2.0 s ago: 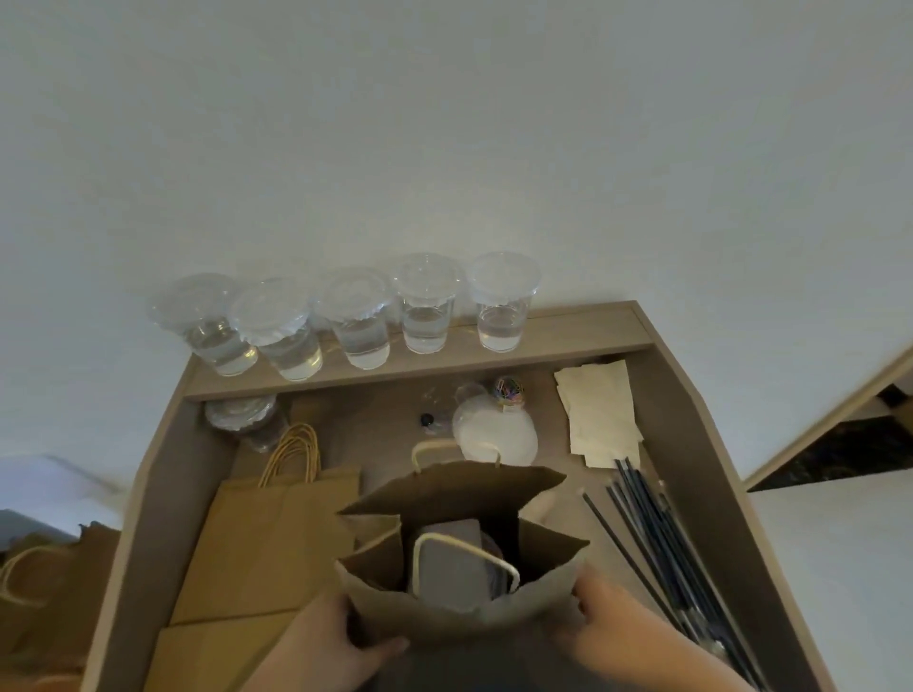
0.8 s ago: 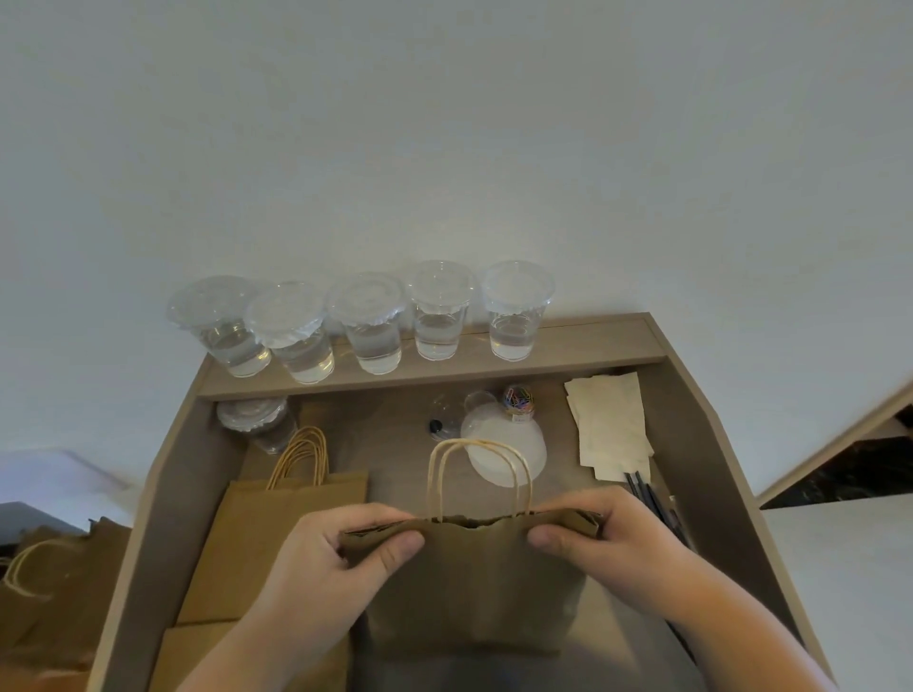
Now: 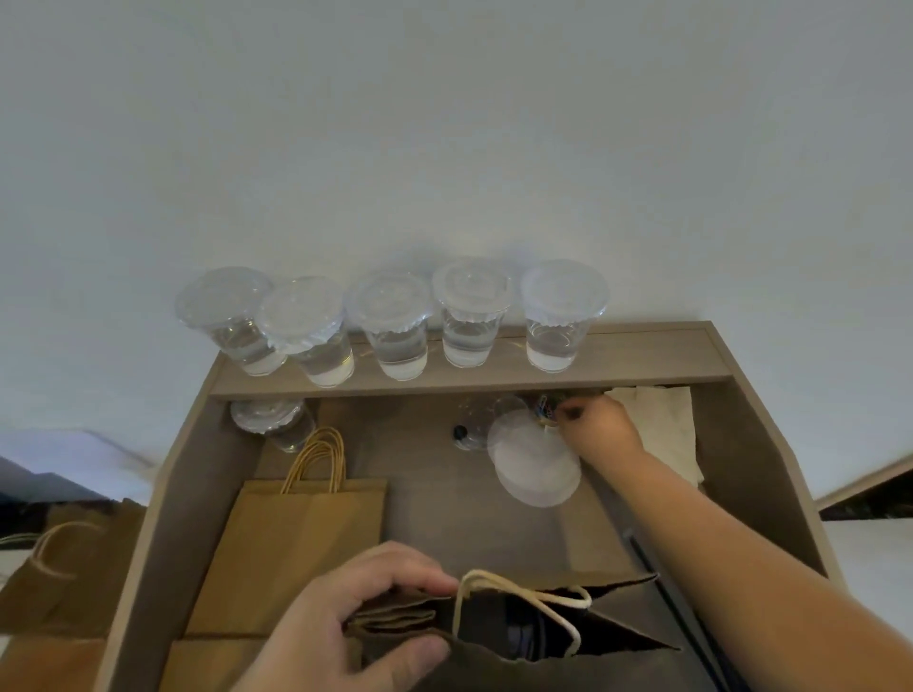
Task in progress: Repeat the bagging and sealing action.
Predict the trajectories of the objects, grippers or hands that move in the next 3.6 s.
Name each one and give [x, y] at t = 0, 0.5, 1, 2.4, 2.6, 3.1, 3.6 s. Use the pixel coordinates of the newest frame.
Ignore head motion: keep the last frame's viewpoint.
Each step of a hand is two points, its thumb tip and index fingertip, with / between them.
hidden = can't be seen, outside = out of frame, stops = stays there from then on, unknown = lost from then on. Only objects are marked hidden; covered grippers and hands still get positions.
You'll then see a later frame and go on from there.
brown paper bag: [514, 639] [512, 642] [507, 651] [507, 651] [507, 651] [509, 652] [498, 667]
blue paper clip: hidden hidden [553, 466] [492, 544] [497, 535] [529, 545] hidden
left hand: [448, 627]/[449, 566] [446, 622]/[447, 557] [380, 569]/[415, 524] [473, 533]/[487, 559] [478, 532]/[496, 548] outside/[499, 562] [505, 622]/[493, 602]
right hand: [563, 417]/[552, 419] [566, 411]/[562, 409] [556, 465]/[550, 468] [512, 542]/[492, 529] [516, 529]/[504, 520] [537, 534]/[540, 543] [504, 618]/[509, 620]

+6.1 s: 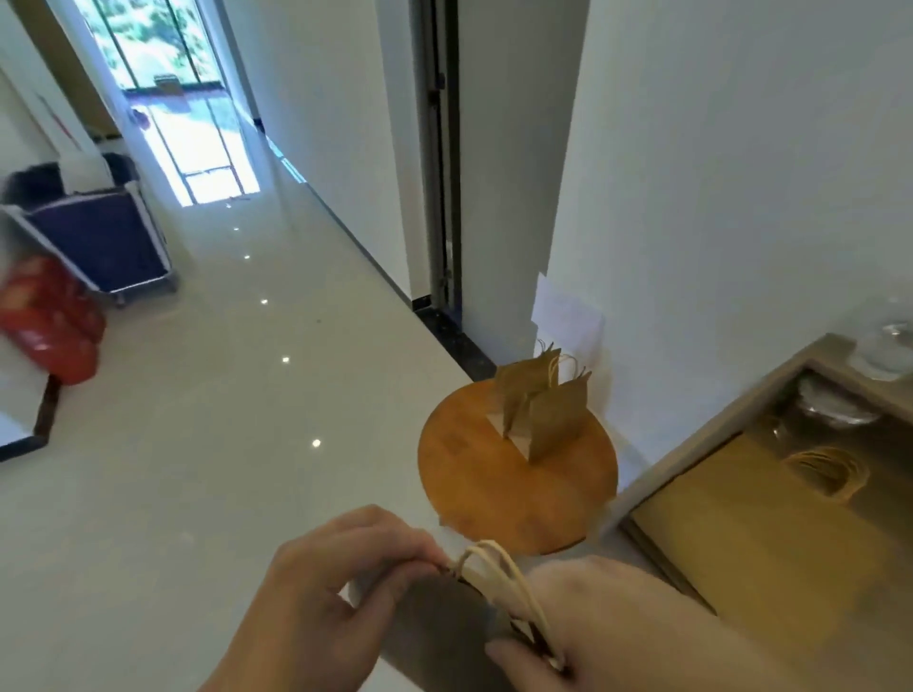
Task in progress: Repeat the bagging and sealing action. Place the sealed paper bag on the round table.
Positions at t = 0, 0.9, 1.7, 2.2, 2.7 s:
brown paper bag: [449, 628] [574, 392] [557, 417] [577, 407] [577, 407]
left hand: [425, 567]/[447, 568] [429, 330]/[438, 318] [478, 309]/[487, 300] [541, 319]/[558, 308] [688, 498]/[724, 491]
right hand: [487, 648]/[510, 632] [598, 375]/[596, 371] [553, 392]/[567, 411] [585, 341]/[619, 352] [716, 570]/[751, 593]

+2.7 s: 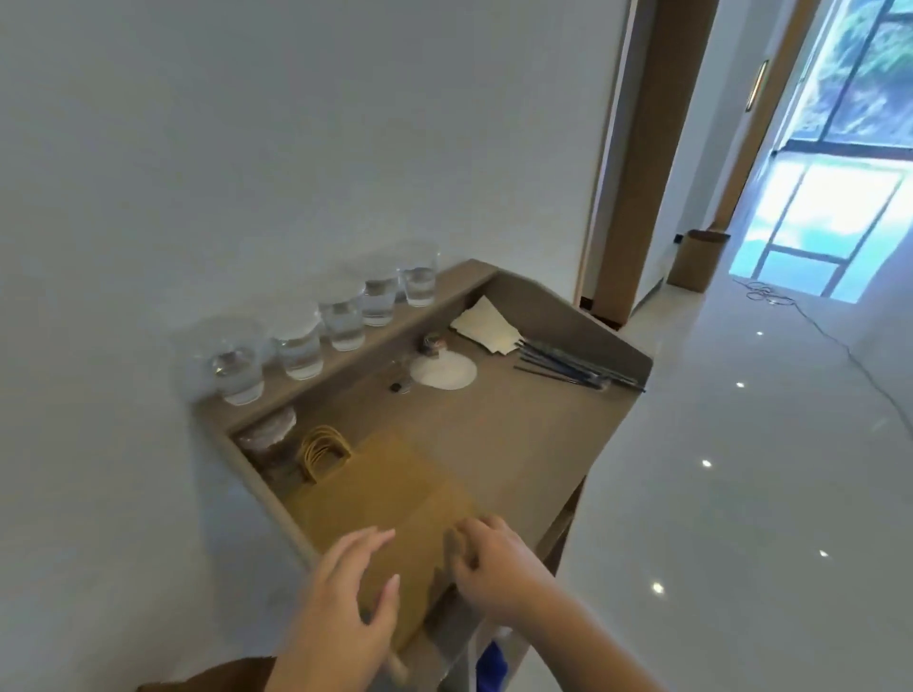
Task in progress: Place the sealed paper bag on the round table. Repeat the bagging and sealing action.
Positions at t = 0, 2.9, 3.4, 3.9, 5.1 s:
brown paper bag: [388, 521] [482, 363] hidden hidden hidden
left hand: [406, 574]/[409, 538] [430, 368]/[411, 341] unknown
right hand: [454, 554]/[455, 528] [538, 320]/[506, 311] [442, 328]/[433, 346] unknown

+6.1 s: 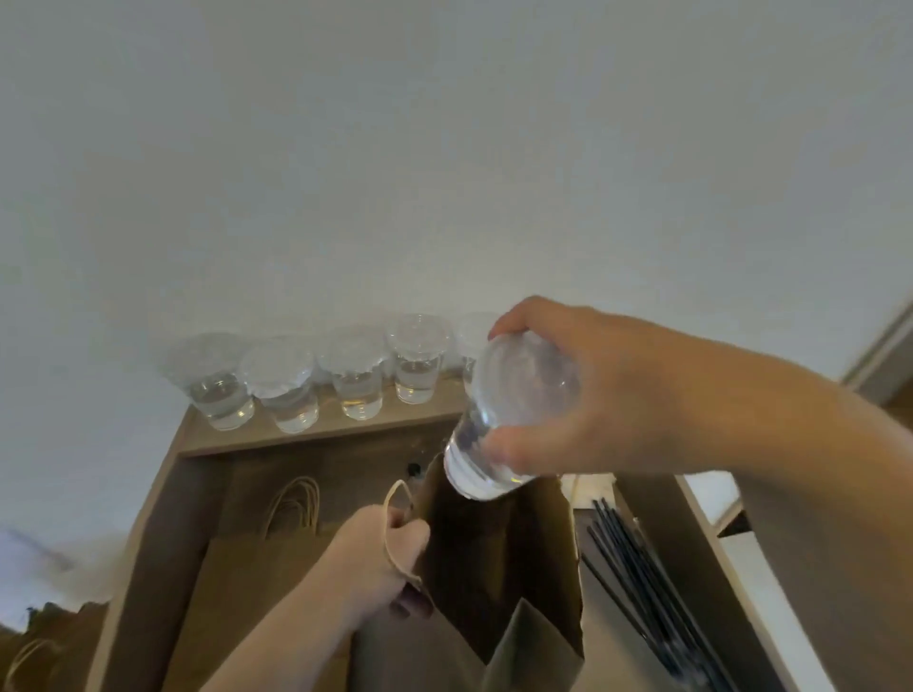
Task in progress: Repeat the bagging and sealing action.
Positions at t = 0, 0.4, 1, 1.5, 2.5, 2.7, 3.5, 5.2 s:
brown paper bag: [499, 578] [511, 606] [517, 620] [477, 579] [509, 574] [474, 560] [481, 557] [493, 571]
lidded plastic cup of water: [509, 411] [451, 553] [445, 571] [475, 564] stops
black straw: hidden hidden hidden [581, 553] [508, 455] [479, 502] hidden hidden
paper napkin: hidden hidden hidden [572, 449] [572, 449] [572, 449] [569, 445] [494, 558]
left hand: [420, 537]/[427, 564] [416, 547]/[424, 572] [412, 550]/[416, 578] [422, 541]/[435, 503] [420, 543]/[431, 494] [421, 544]/[427, 500] [432, 533]/[429, 483] [427, 585]/[438, 540]
right hand: [473, 451]/[480, 329] [451, 613]/[441, 509] [442, 587]/[435, 546] [585, 540]/[590, 541] [507, 459]/[505, 434] [602, 397]/[586, 390] [583, 465]/[574, 457] [529, 680]/[531, 601]

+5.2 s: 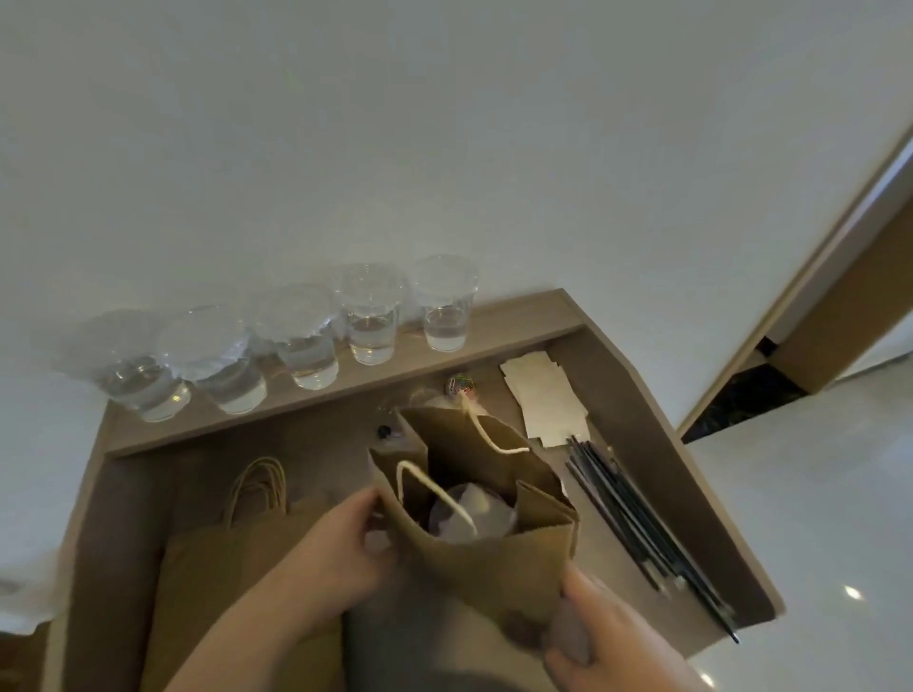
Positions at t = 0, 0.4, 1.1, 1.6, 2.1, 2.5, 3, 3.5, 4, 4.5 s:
brown paper bag: [478, 521] [476, 531] [470, 516] [469, 534] [469, 540] [481, 532] [479, 544] stops
white paper clip: hidden hidden hidden hidden hidden hidden hidden [471, 403] [452, 420] [457, 416]
left hand: [413, 550]/[419, 503] [439, 604]/[423, 562] [426, 556]/[362, 490] [413, 500]/[405, 489] [390, 522]/[385, 504] [398, 511]/[395, 487] [398, 510]/[392, 482] [377, 448]/[383, 425] [434, 413]/[445, 430] [449, 417]/[462, 417]
right hand: [528, 625]/[522, 548] [535, 590]/[531, 559] [545, 504]/[541, 421] [515, 457]/[497, 445] [499, 391]/[483, 414] [471, 387]/[471, 397] [472, 388]/[468, 396] [480, 408]/[484, 410] [467, 421]/[458, 411] [465, 403]/[459, 417]

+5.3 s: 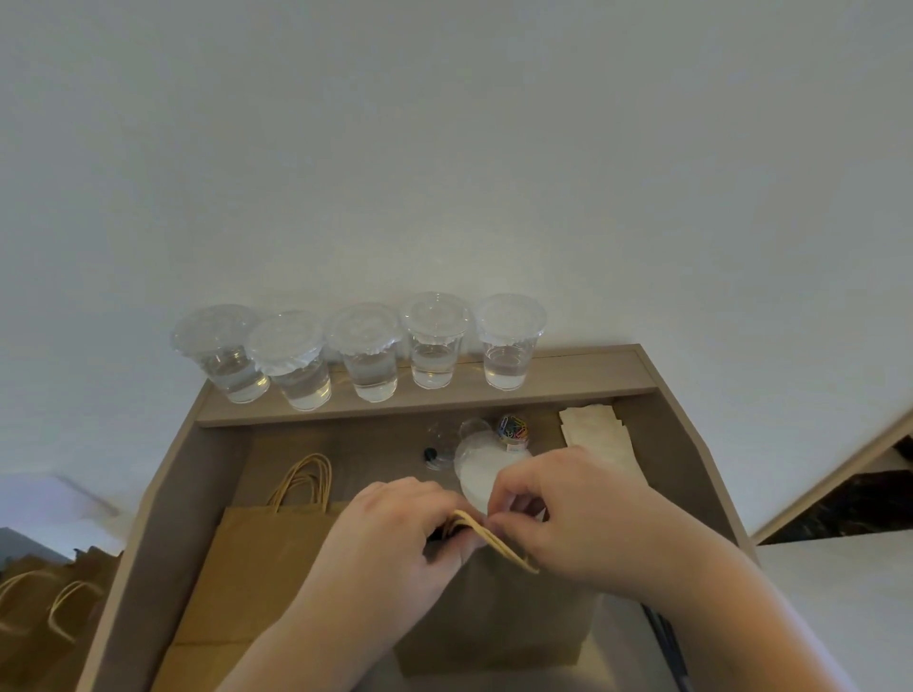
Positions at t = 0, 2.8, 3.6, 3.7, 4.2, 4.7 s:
brown paper bag: [492, 606] hidden outside outside [62, 648] [178, 613]

